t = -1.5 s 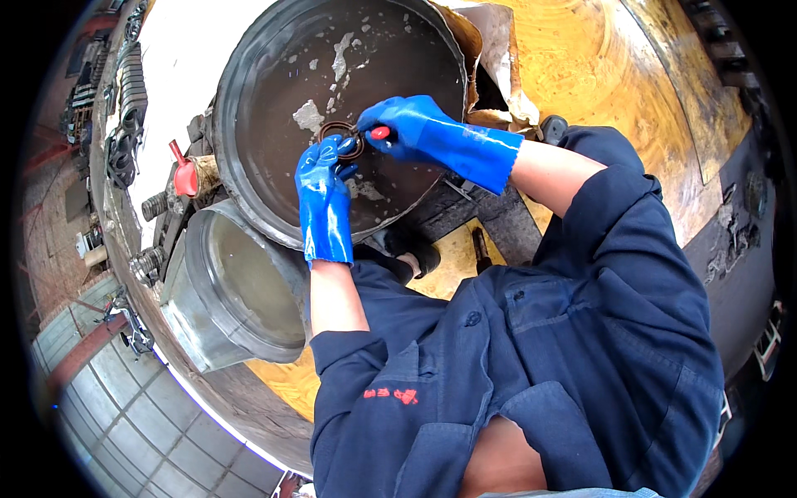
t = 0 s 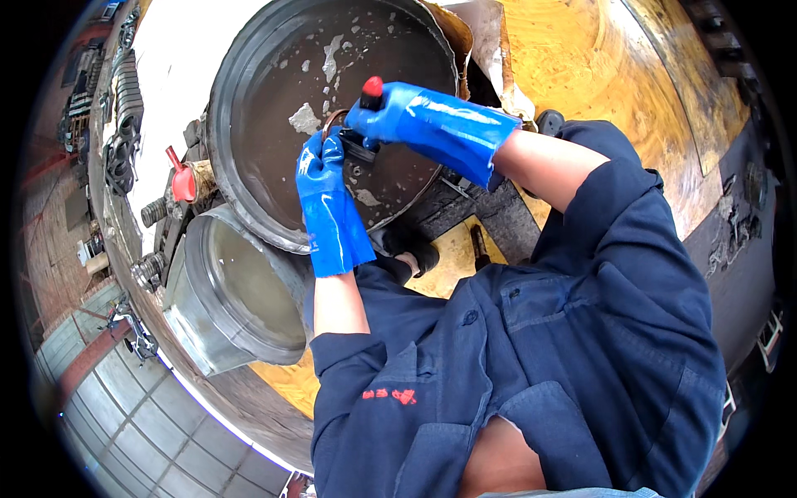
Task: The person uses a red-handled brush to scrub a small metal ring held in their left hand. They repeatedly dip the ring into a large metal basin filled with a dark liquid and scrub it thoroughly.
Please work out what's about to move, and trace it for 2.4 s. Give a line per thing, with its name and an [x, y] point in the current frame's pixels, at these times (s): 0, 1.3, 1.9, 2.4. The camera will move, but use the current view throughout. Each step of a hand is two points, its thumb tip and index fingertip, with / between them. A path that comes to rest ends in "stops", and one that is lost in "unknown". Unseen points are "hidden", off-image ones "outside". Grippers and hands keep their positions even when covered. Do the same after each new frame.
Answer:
red-handled brush: [366, 115] [374, 184] [381, 160] [376, 141]
small metal ring: [341, 129] [459, 24] hidden hidden
left hand: [331, 139]/[330, 131] [440, 10]/outside [355, 174]/[342, 171] [369, 165]/[364, 173]
right hand: [349, 127]/[354, 130] [414, 176]/[398, 171] [413, 163]/[401, 148] [397, 159]/[395, 141]

